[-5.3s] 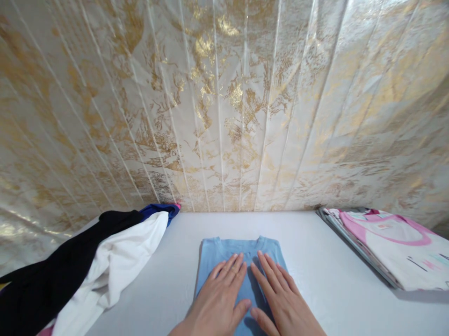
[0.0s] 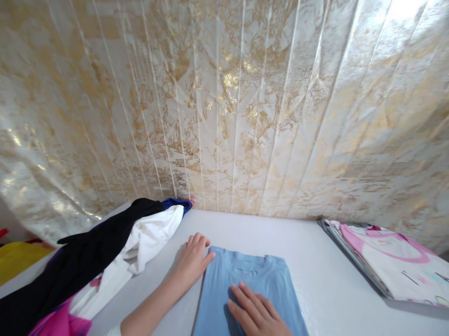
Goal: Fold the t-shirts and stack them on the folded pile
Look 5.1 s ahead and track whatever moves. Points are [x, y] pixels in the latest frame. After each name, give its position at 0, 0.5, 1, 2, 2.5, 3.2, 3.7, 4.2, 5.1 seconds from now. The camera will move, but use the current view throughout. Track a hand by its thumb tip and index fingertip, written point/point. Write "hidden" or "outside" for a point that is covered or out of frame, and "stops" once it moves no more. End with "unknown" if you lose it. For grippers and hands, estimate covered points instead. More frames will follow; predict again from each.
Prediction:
light blue t-shirt: [247, 294] [243, 291] [246, 272] [240, 265] [239, 265] [237, 267] [238, 266] [238, 271] [238, 270]
left hand: [210, 253]/[209, 250] [217, 253]/[220, 244] [237, 268]/[236, 247] [274, 288]/[277, 264] [282, 302]/[286, 275] [215, 289]/[227, 265] [227, 326]/[231, 281] [232, 259]/[229, 240] [230, 255]/[224, 234]
right hand: [239, 328]/[228, 305] [253, 316]/[242, 282] [255, 255]/[252, 237] [296, 290]/[288, 286] [297, 302]/[289, 299] [243, 289]/[246, 258] [246, 288]/[250, 257] [240, 256]/[247, 238] [242, 251]/[250, 234]

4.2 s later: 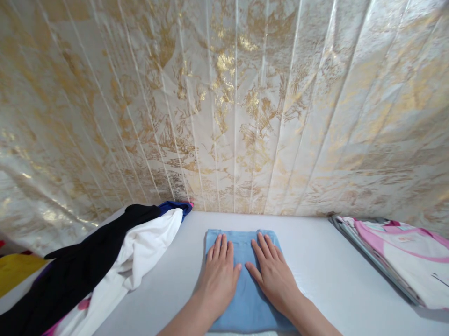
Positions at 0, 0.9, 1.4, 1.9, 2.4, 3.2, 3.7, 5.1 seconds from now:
left hand: [237, 264]/[233, 243] [235, 260]/[227, 237] [215, 278]/[215, 253] [198, 313]/[199, 294] [192, 323]/[200, 324] outside/[211, 300] outside/[231, 292] [216, 259]/[210, 240]
right hand: [246, 261]/[252, 240] [248, 255]/[255, 235] [254, 267]/[255, 246] [270, 288]/[267, 264] [306, 322]/[294, 296] [303, 321]/[287, 298] [272, 326]/[269, 282] [263, 257]/[266, 240]

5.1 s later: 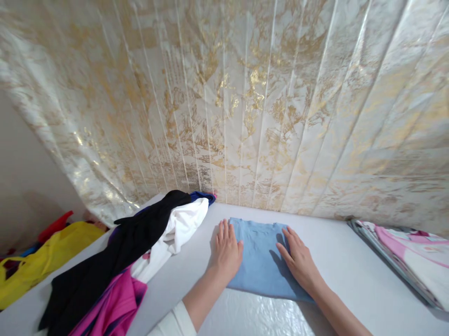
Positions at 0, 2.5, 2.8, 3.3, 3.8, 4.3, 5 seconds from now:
light blue t-shirt: [261, 258] outside outside outside outside outside outside
left hand: [238, 241]/[233, 226] outside/[412, 255] outside/[427, 269] outside outside [296, 270]/[302, 270] [247, 278]/[251, 283]
right hand: [280, 245]/[283, 233] outside outside [390, 235]/[392, 238] [386, 232]/[385, 235] [431, 302]/[415, 266] outside/[422, 268]

